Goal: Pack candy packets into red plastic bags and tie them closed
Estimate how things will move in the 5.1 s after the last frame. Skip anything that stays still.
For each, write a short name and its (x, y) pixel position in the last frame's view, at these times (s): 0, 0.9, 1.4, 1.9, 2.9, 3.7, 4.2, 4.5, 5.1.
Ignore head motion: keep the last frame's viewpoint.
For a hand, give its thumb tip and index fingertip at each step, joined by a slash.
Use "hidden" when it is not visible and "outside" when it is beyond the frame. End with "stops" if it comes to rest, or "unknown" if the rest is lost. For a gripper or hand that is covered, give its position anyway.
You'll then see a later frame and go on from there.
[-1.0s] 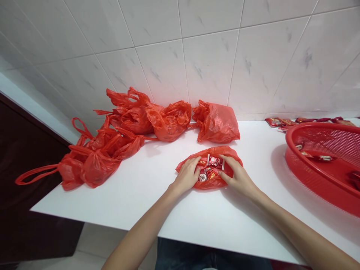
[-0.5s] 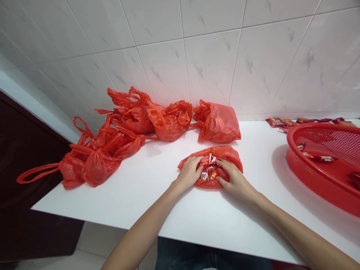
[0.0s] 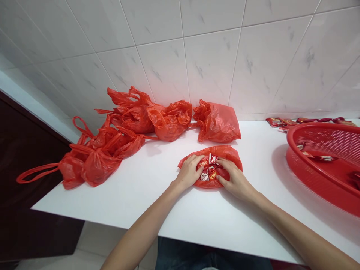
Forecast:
red candy packet with yellow lettering: (204, 163) (213, 169) (215, 168) (216, 168) (203, 159) hidden hidden hidden hidden
dark red candy packet with white emblem: (205, 175) hidden hidden hidden (206, 176) (210, 169) (213, 168) (215, 170) (217, 168)
left hand: (202, 165)/(207, 157) (213, 171)/(215, 164) (216, 173)/(216, 163) (214, 172)/(214, 163) (215, 180)/(214, 164) (213, 169)/(214, 158) (213, 166)/(213, 166) (215, 168)/(218, 169) (214, 165)/(217, 167)
right hand: (217, 174)/(212, 161) (220, 165)/(219, 167) (221, 165)/(224, 170) (222, 163)/(222, 166) (220, 181)/(212, 168) (217, 172)/(213, 167) (219, 168)/(222, 174) (218, 171)/(221, 179) (222, 166)/(224, 174)

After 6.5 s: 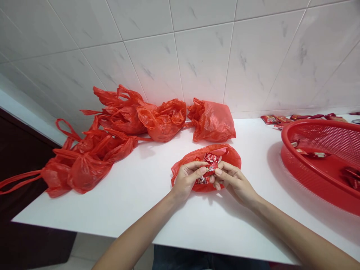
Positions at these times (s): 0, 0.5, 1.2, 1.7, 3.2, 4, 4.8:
left hand: (207, 168)/(210, 165) (210, 173)/(211, 167) (211, 173)/(209, 166) (209, 173)/(208, 167) (211, 174)/(210, 166) (213, 177)/(214, 169) (208, 171)/(212, 165)

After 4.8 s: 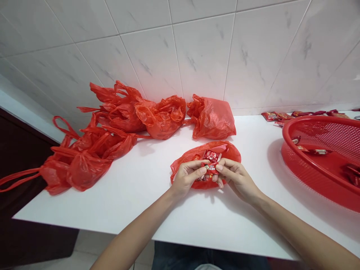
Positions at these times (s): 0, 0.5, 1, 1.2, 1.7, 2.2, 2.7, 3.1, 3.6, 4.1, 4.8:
red plastic bag with candy packets: (206, 164) (206, 165) (207, 162) (208, 160) (207, 150) (207, 154) (204, 185) (208, 187) (203, 177) (211, 170) (211, 185)
dark red candy packet with white emblem: (211, 169) (199, 174) (199, 174) (199, 174) hidden hidden hidden hidden hidden hidden hidden
left hand: (207, 169)/(211, 163) (190, 157)/(192, 152) unknown
right hand: (216, 166)/(219, 174) (221, 161)/(215, 153) (229, 160)/(224, 146) (232, 157)/(227, 150) (252, 113)/(256, 115) (264, 72)/(286, 82) (218, 120)/(229, 114) (211, 143)/(207, 107) (228, 130)/(213, 136) (232, 127)/(231, 137) (207, 143)/(212, 145)

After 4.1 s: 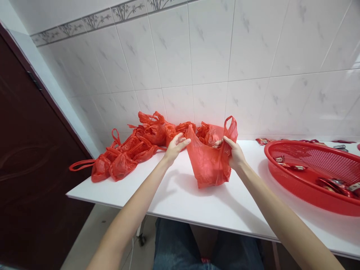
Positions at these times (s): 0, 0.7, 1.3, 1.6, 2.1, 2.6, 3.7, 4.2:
red plastic bag with candy packets: (210, 160) (208, 163) (207, 170) (207, 173) (206, 174) (206, 175) (208, 170) (202, 195)
left hand: (192, 139)/(185, 132) (205, 139)/(206, 139) (206, 142)/(208, 136) (209, 142)/(205, 154) (209, 145)/(206, 149) (207, 144)/(207, 150) (213, 145)/(211, 149) (205, 152)/(203, 153)
right hand: (221, 135)/(222, 142) (208, 142)/(211, 144) (210, 156)/(216, 155) (212, 152)/(208, 151) (209, 154)/(206, 149) (210, 148)/(206, 149) (207, 144)/(210, 137) (194, 167)/(198, 177)

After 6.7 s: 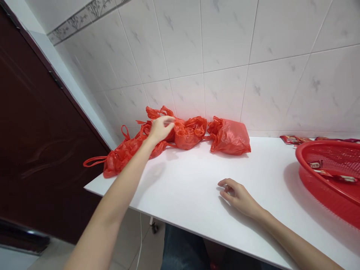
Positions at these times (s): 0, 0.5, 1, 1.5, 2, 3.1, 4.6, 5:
empty red plastic bag: hidden (219, 132) (219, 139) (217, 141) (214, 144) (213, 152) stops
red plastic pack of spare bags: (229, 137) (232, 135) stops
left hand: (173, 126)/(176, 121) (224, 142)/(223, 135) (222, 155)/(216, 153) unknown
right hand: (222, 191)/(219, 188) (230, 179)/(226, 168) (229, 165)/(229, 148) (227, 164)/(229, 149) (231, 156)/(229, 153) (237, 157)/(240, 157) (225, 169)/(228, 164) (233, 168)/(230, 163)

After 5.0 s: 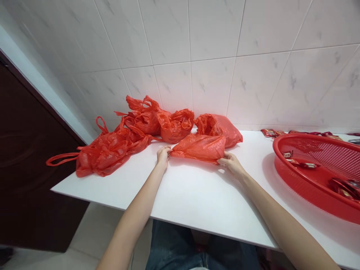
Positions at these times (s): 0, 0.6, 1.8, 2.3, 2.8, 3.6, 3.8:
empty red plastic bag: (200, 148) (200, 154) (201, 156) (202, 158) (203, 162) (213, 169) (214, 170)
left hand: (171, 148)/(169, 147) (195, 142)/(198, 148) (183, 159)/(182, 152) (189, 156)/(192, 155) (185, 170)/(188, 163) (195, 172)/(196, 170) (200, 165)/(200, 167)
right hand: (217, 161)/(214, 156) (219, 163)/(213, 161) (209, 165)/(211, 154) (210, 166)/(209, 169) (213, 171)/(217, 159) (224, 175)/(215, 161) (223, 166)/(216, 158)

